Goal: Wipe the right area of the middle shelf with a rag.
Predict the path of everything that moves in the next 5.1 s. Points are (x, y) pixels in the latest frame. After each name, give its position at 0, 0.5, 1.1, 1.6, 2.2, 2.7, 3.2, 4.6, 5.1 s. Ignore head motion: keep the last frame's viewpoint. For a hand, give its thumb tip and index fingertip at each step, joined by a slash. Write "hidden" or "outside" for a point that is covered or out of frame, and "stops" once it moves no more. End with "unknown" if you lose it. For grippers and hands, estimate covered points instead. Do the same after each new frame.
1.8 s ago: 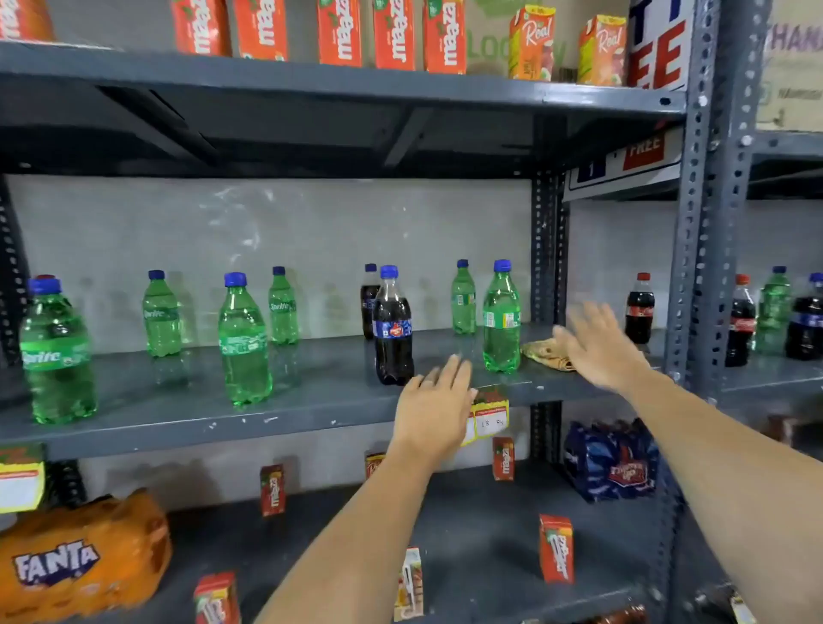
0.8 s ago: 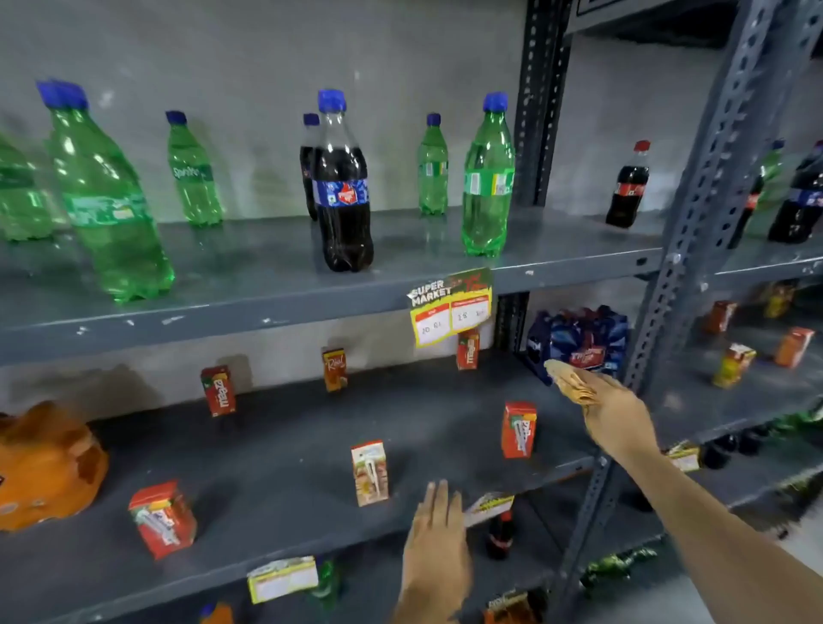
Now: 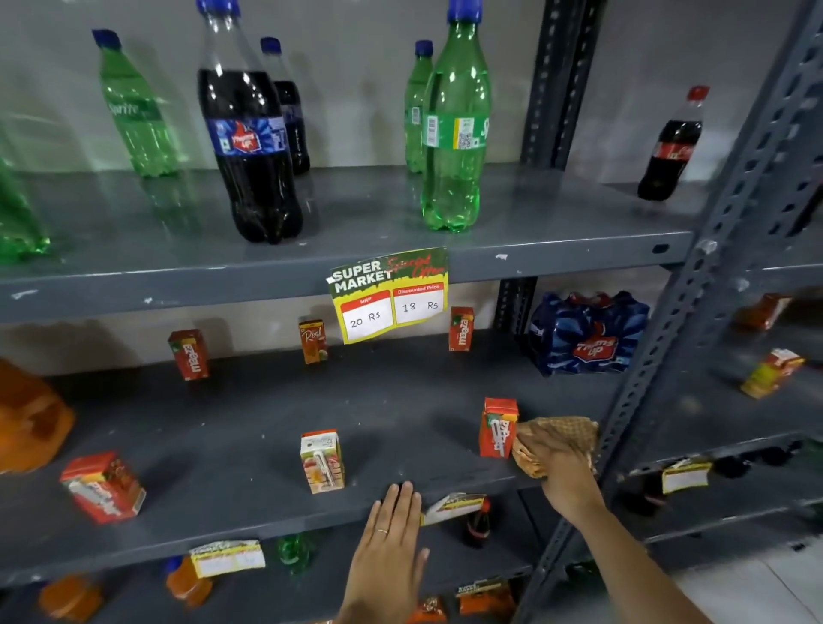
yellow checked rag: (556, 441) (557, 479) (410, 362) (421, 471) (415, 481) (350, 363) (418, 473) hidden (236, 450)
left hand: (424, 561)/(410, 507) (418, 574)/(409, 503) (384, 596)/(378, 516) (338, 573)/(339, 514) (312, 559)/(305, 504) (318, 561)/(304, 504) (320, 557)/(304, 502) (208, 588)/(208, 527) (192, 592)/(191, 529)
right hand: (556, 478)/(523, 431) (570, 522)/(522, 488) (418, 375)/(402, 351) (424, 487)/(386, 459) (414, 500)/(376, 477) (368, 375)/(365, 361) (415, 503)/(370, 466) unknown

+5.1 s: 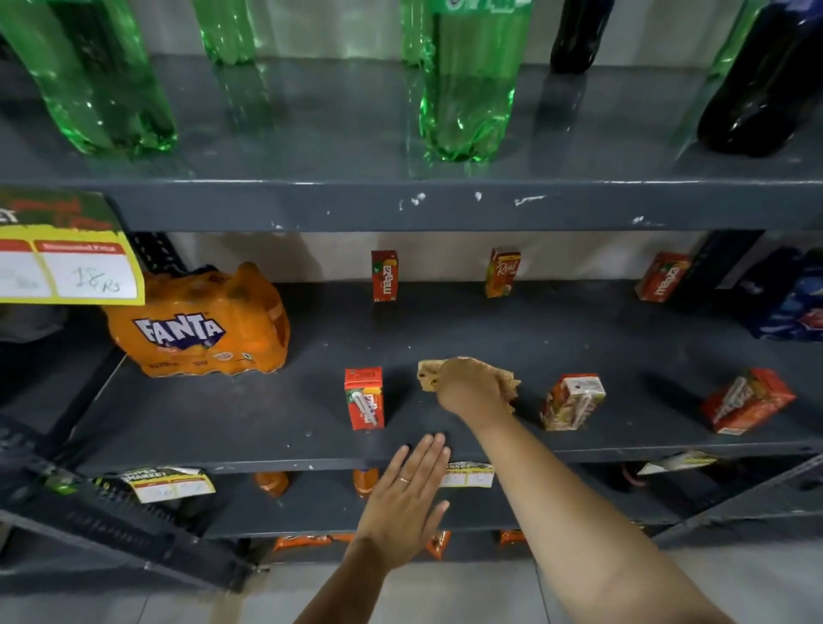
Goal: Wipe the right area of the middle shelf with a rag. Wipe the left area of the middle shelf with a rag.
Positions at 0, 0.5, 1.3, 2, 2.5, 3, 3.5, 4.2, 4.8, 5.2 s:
yellow checked rag: (465, 378) (472, 357) (445, 398) (474, 432) (414, 331) (471, 442) (451, 397) (275, 388) (238, 392) (139, 397)
left hand: (442, 500)/(434, 445) (346, 480)/(332, 438) (352, 484)/(331, 440) (358, 482)/(331, 440) (362, 486)/(332, 441) (365, 487)/(329, 439) (288, 495)/(259, 442) (176, 498)/(159, 444) (155, 489)/(129, 440) (166, 494)/(123, 439)
right hand: (449, 384)/(451, 378) (473, 383)/(439, 361) (443, 419)/(424, 394) (476, 461)/(437, 436) (409, 341)/(394, 321) (460, 466)/(435, 451) (445, 409)/(440, 406) (268, 396)/(268, 391) (221, 401)/(227, 389) (150, 384)/(134, 390)

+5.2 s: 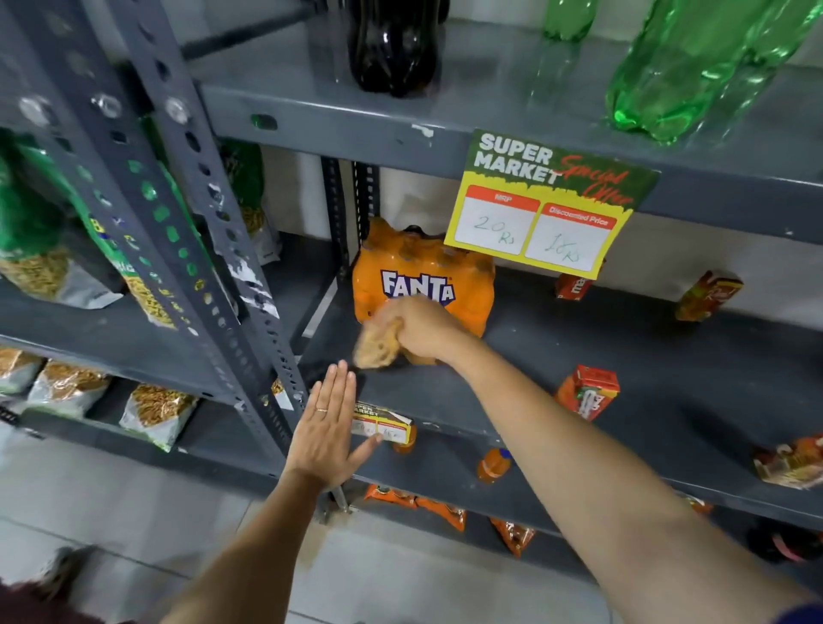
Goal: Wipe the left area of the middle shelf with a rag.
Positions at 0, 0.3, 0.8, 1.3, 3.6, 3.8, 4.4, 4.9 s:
yellow checked rag: (381, 342) (319, 339) (447, 368) (414, 363) hidden (499, 323) (469, 436) (552, 315)
right hand: (393, 333)/(375, 334) (337, 341)/(313, 340) (472, 376)/(442, 376) (424, 361)/(413, 360) unknown

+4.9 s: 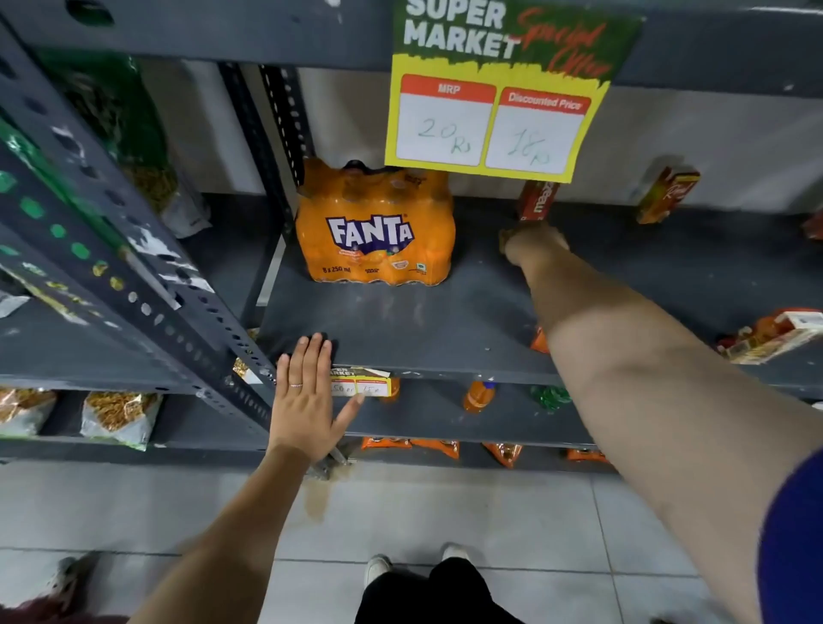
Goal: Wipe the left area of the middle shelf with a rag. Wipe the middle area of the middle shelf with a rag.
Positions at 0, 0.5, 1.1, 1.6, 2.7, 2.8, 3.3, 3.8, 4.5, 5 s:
yellow checked rag: (517, 239) (492, 297) (502, 407) (691, 402) (575, 272) (609, 289) (581, 212) (656, 374) (644, 353) (647, 329)
red Maaza juice carton: (540, 340) (540, 340) (540, 340) (561, 319) stops
left hand: (358, 390)/(321, 343) (361, 391)/(323, 344) (495, 338)/(453, 293) (567, 334)/(546, 295) (484, 331)/(472, 305) (491, 329)/(473, 308) (495, 331)/(476, 311) (499, 331)/(474, 308) (489, 331)/(473, 305) (493, 333)/(473, 300)
right hand: (498, 243)/(522, 241) (469, 308)/(467, 277) (513, 448)/(478, 396) (720, 413)/(691, 369) (590, 297)/(561, 295) (627, 317)/(591, 319) (587, 212)/(593, 208) (662, 398)/(637, 400) (650, 377)/(623, 369) (663, 349)/(632, 329)

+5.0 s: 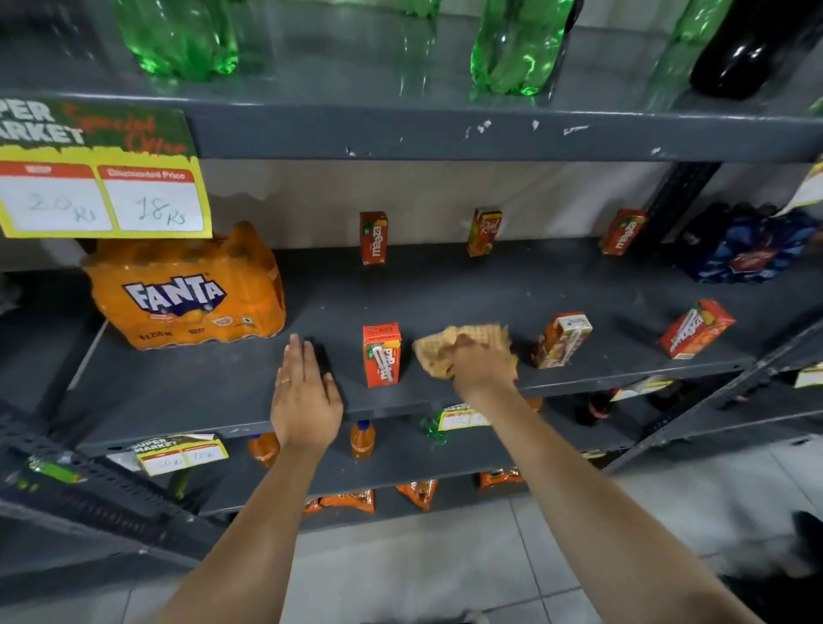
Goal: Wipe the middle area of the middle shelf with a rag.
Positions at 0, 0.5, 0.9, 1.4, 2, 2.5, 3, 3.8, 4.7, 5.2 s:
yellow checked rag: (460, 349) (631, 345) (508, 291) (565, 305) (598, 310) (656, 435) (513, 370) (659, 404) (620, 354) (609, 325)
left hand: (325, 375)/(305, 345) (483, 382)/(478, 363) (504, 359)/(465, 340) (506, 359)/(464, 342) (504, 359)/(466, 339) (486, 363)/(456, 341) (492, 370)/(458, 343) (485, 368)/(459, 342) (477, 374)/(450, 357) (481, 372)/(454, 354)
right hand: (472, 365)/(452, 350) (631, 347)/(627, 315) (539, 288)/(511, 284) (583, 328)/(557, 332) (629, 313)/(605, 308) (648, 416)/(637, 416) (534, 342)/(523, 322) (656, 372)/(656, 379) (631, 371)/(596, 361) (623, 341)/(596, 331)

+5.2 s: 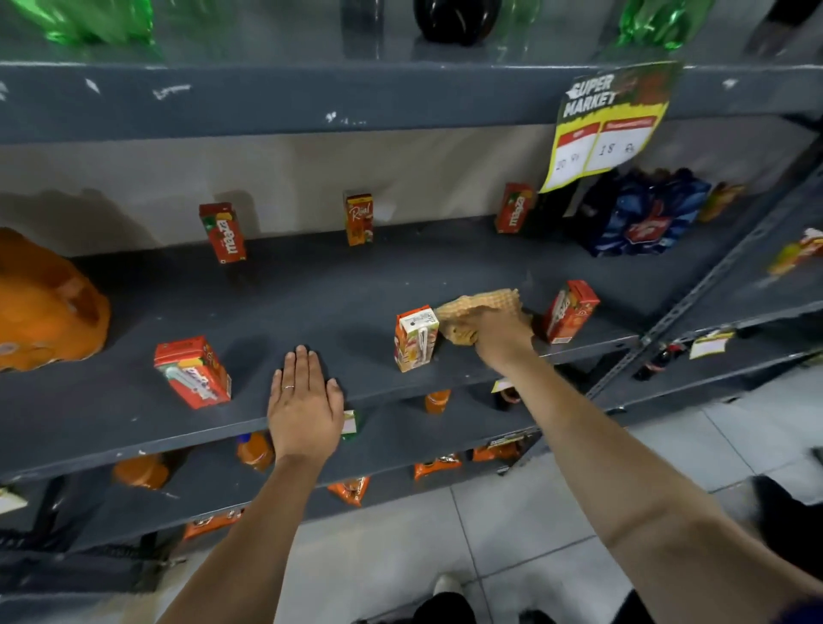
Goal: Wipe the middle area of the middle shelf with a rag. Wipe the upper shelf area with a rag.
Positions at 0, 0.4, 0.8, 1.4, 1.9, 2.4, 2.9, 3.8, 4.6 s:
yellow checked rag: (478, 314) (490, 372) (551, 230) (563, 276) (578, 258) (590, 315) (658, 363) (652, 359) (597, 268)
left hand: (328, 380)/(307, 360) (363, 409)/(361, 372) (506, 334)/(496, 311) (496, 331)/(472, 311) (499, 329)/(473, 311) (498, 331)/(472, 314) stops
right hand: (490, 331)/(468, 321) (518, 380)/(477, 368) (568, 226)/(548, 220) (571, 288)/(544, 284) (569, 233)/(572, 237) (593, 304)/(578, 299) (625, 328)/(627, 344) (644, 333)/(643, 344) (578, 276)/(572, 261)

